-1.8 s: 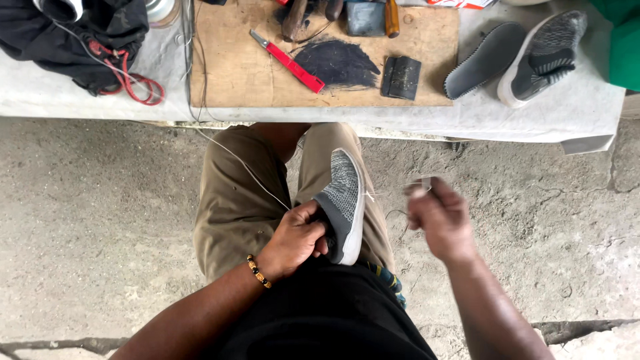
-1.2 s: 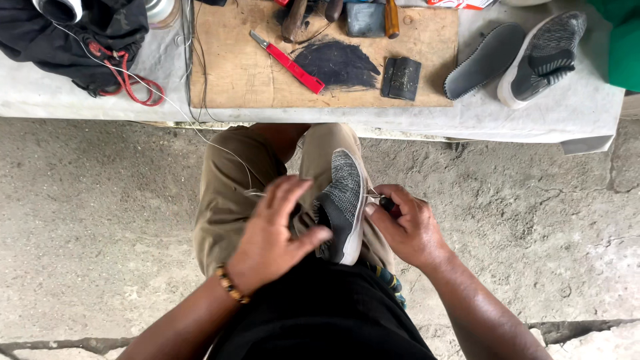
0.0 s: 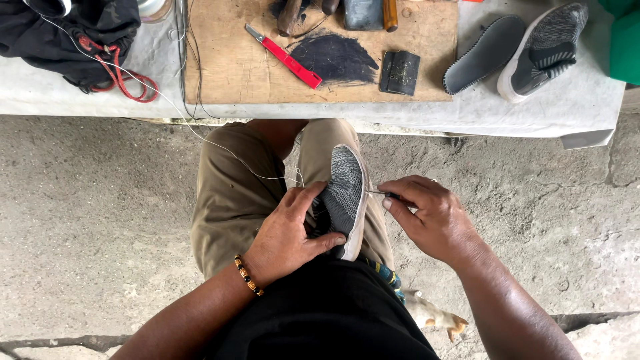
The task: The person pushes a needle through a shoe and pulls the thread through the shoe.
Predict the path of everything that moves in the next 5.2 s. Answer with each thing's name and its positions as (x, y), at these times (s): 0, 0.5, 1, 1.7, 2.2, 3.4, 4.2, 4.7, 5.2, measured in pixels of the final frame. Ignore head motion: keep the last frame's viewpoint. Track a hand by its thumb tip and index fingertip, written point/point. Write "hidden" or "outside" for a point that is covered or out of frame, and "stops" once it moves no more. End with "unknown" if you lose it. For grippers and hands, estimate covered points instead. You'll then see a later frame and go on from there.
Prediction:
stitching awl needle with dark handle: (390, 196) (428, 210) (408, 214) (381, 201) (378, 201) (386, 205) (375, 193) (362, 196) (368, 195)
left hand: (345, 240)/(324, 181) (343, 240)/(320, 182) (339, 238)/(310, 210) (272, 200)/(248, 222) (343, 223)/(332, 226) (343, 215)/(345, 203) (346, 213)/(349, 202) (348, 210)/(346, 198) (336, 223)/(337, 203)
right hand: (386, 197)/(379, 187) (440, 204)/(423, 199) (408, 196)/(399, 212) (359, 198)/(380, 210) (355, 203)/(365, 197) (382, 204)/(367, 188) (376, 204)/(370, 204) (368, 204)/(368, 200) (364, 202)/(366, 195)

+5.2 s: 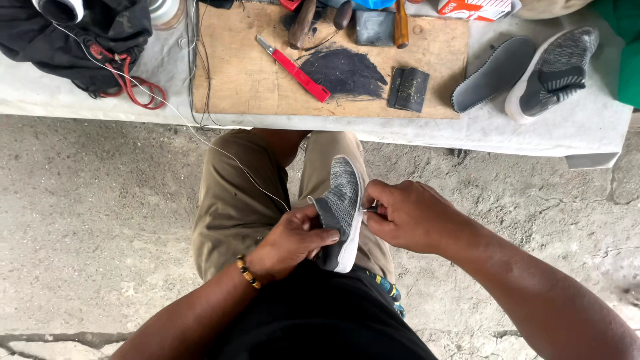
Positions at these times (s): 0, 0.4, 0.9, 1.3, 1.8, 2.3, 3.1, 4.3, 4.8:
stitching awl needle with dark handle: (372, 210) (380, 212) (378, 216) (383, 215) (377, 218) (384, 214) (384, 219) (394, 221) (430, 223)
white sewing thread: (245, 172) (257, 199) (245, 198) (249, 189) (249, 195) (255, 173) (251, 177) (259, 160) (261, 159)
left hand: (339, 236)/(340, 215) (249, 232)/(252, 224) (327, 227)/(335, 235) (272, 223)/(274, 215) (325, 228)/(332, 225) (334, 223)/(342, 214) (319, 240)/(334, 218) (358, 257)/(343, 188) (357, 256)/(339, 187)
right hand: (368, 217)/(370, 209) (377, 214)/(384, 212) (367, 216)/(382, 221) (374, 215)/(387, 223) (371, 220)/(382, 221) (367, 215)/(392, 215) (353, 226)/(375, 217) (391, 220)/(385, 210) (429, 217)/(416, 208)

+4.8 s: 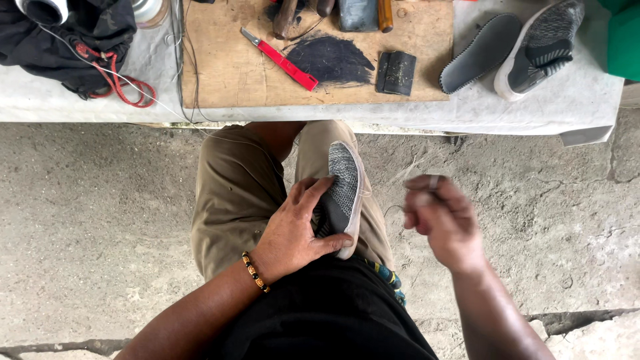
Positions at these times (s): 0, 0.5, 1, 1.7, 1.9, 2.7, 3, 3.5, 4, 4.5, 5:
stitching awl needle with dark handle: (424, 204) (396, 207) (383, 205) (384, 203) (381, 203) (383, 207) (376, 215) (367, 209) (369, 208) (362, 202) (357, 199)
white sewing thread: (252, 150) (255, 150) (258, 151) (257, 150) (260, 153) (250, 163) (254, 163) (252, 163) stops
left hand: (352, 241)/(332, 175) (352, 242)/(322, 176) (348, 240)/(310, 197) (349, 241)/(314, 203) (331, 225)/(304, 213) (339, 219)/(334, 212) stops
right hand: (422, 198)/(409, 190) (390, 192)/(378, 202) (355, 204)/(365, 192) (352, 199)/(367, 189) (351, 196)/(371, 201) (371, 201)/(364, 195) (366, 222)/(359, 201) (367, 212)/(356, 195) (373, 208)/(357, 196) (364, 211)/(357, 207) (354, 210)/(354, 205)

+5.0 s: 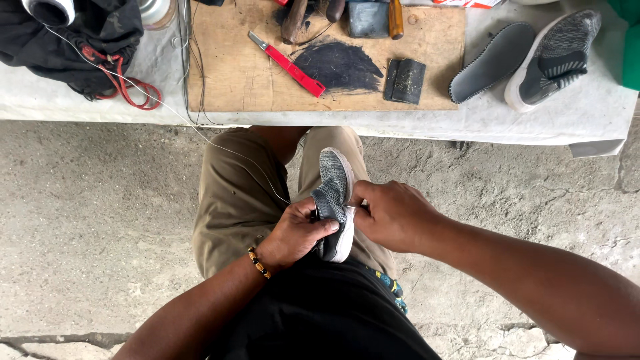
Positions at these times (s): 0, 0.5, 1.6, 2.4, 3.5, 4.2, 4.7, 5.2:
grey knit shoe with white sole: (335, 204) (330, 210) (302, 224) stops
stitching awl needle with dark handle: (360, 206) (360, 202) (330, 211) (343, 207) (342, 208) (356, 210) (340, 220) (353, 213)
white sewing thread: (252, 163) (253, 164) (248, 194) (235, 179) (232, 187) (232, 190) (222, 195) (222, 194)
left hand: (339, 224)/(336, 215) (329, 225)/(325, 217) (231, 274)/(241, 274) (287, 227)/(296, 216) (260, 231)/(262, 204) (282, 233)/(283, 217) (270, 229)/(262, 224) (284, 237)/(282, 229)
right hand: (357, 218)/(356, 212) (353, 216)/(356, 200) (322, 218)/(327, 212) (322, 216)/(357, 214) (342, 211)/(336, 202) (354, 213)/(339, 194) (311, 227)/(336, 229) (347, 214)/(339, 207)

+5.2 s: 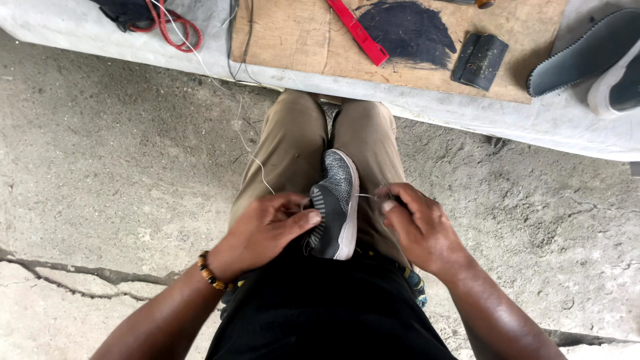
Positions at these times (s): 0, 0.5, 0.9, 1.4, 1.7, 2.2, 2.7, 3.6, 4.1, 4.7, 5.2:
stitching awl needle with dark handle: (392, 203) (374, 208) (371, 209) (369, 208) (357, 205) (370, 203) (369, 202) (382, 204) (381, 208) (389, 206) (391, 207)
white sewing thread: (255, 160) (257, 163) (256, 163) (255, 160) (254, 160) (251, 163) (254, 173) (255, 160) (255, 173) (255, 162) (258, 162)
left hand: (317, 217)/(312, 207) (344, 217)/(344, 209) (342, 218)/(339, 213) (345, 219)/(338, 214) (345, 218)/(340, 211) (273, 209)/(279, 199) (306, 220)/(319, 218) (314, 212)/(331, 198) (225, 166)/(245, 155) (312, 215)/(323, 185) (315, 217)/(317, 200)
right hand: (386, 203)/(376, 193) (373, 213)/(361, 196) (373, 213)/(359, 196) (369, 213)/(366, 210) (368, 214)/(370, 213) (368, 212)/(365, 200) (361, 208)/(366, 202) (358, 218)/(366, 207) (381, 216)/(372, 205) (384, 211)/(373, 200) (376, 205)/(375, 206)

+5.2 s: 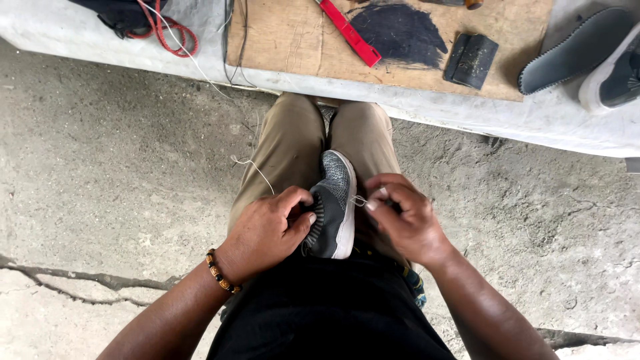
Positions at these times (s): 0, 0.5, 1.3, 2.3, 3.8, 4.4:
stitching awl needle with dark handle: (385, 204) (367, 209) (385, 209) (360, 208) (359, 205) (361, 200)
white sewing thread: (252, 163) (248, 168) (245, 180) (242, 175) (266, 168) (249, 170)
left hand: (311, 216)/(312, 200) (307, 211)/(295, 202) (326, 226)/(323, 218) (348, 221)/(330, 219) (285, 231)/(294, 233) (271, 215)/(278, 211)
right hand: (371, 203)/(370, 204) (338, 207)/(362, 210) (383, 214)/(365, 198) (367, 221)/(355, 224) (357, 213)/(358, 202) (354, 206)/(358, 197)

